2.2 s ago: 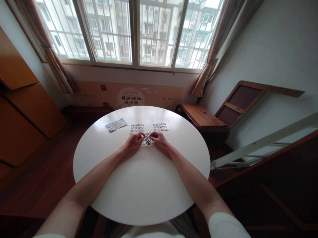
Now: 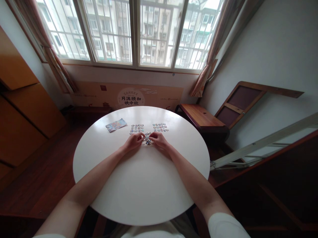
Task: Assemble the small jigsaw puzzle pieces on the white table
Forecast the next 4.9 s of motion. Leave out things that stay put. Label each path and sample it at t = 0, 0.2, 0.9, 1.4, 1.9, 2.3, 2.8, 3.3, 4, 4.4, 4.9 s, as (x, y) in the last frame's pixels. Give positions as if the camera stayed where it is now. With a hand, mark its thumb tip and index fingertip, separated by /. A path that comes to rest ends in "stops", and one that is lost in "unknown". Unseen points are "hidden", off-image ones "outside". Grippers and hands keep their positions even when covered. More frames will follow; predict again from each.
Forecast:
right hand: (149, 138)/(149, 138) (149, 138)/(149, 138) (149, 138)/(149, 138) (149, 138)/(149, 138) (149, 138)/(149, 138) (148, 138)/(149, 138) (149, 138)/(149, 138) (149, 138)/(149, 138) (160, 133)/(160, 133) (159, 135)/(159, 135) (158, 136)/(158, 136)

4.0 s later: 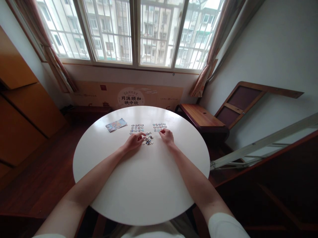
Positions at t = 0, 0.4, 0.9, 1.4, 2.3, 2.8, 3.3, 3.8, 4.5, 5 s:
small jigsaw puzzle piece: (160, 132) (159, 133) (158, 134) (157, 135) (157, 134) (157, 133) (152, 137) (152, 137) (152, 133) (148, 135)
right hand: (160, 132)/(160, 133) (159, 135)/(159, 135) (158, 135)/(158, 136) (157, 136)/(158, 136) (157, 135)/(157, 135) (158, 134)/(157, 134) (151, 139)/(151, 136) (152, 139)/(151, 137) (153, 134)/(154, 134) (148, 137)/(148, 136)

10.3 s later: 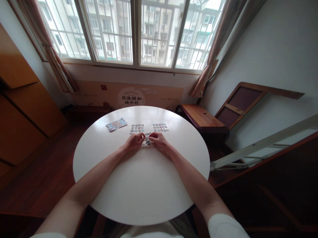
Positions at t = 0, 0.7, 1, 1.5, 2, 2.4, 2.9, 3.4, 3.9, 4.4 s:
small jigsaw puzzle piece: hidden hidden hidden (145, 135) (145, 135) (136, 131) (134, 132) (138, 133) stops
left hand: (145, 138)/(145, 139) (145, 138)/(145, 139) (145, 138)/(145, 139) (145, 137)/(146, 136) (146, 138)/(146, 137) (136, 130)/(135, 130) (134, 131)/(135, 131) (138, 136)/(139, 135) (136, 134)/(137, 134) (137, 136)/(137, 137)

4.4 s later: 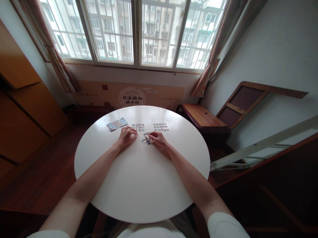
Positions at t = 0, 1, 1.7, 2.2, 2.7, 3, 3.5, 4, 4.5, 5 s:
small jigsaw puzzle piece: (136, 134) (136, 133) (142, 136) (142, 136) (144, 134) (146, 135) hidden hidden hidden hidden
left hand: (137, 135)/(138, 136) (137, 134)/(138, 135) (142, 138)/(144, 137) (143, 138)/(143, 138) (145, 137)/(145, 135) (146, 139)/(146, 137) stops
right hand: (148, 136)/(149, 137) (148, 136)/(148, 137) (155, 135)/(154, 134) (153, 137)/(153, 137) (149, 136)/(149, 135) (148, 137)/(148, 136) stops

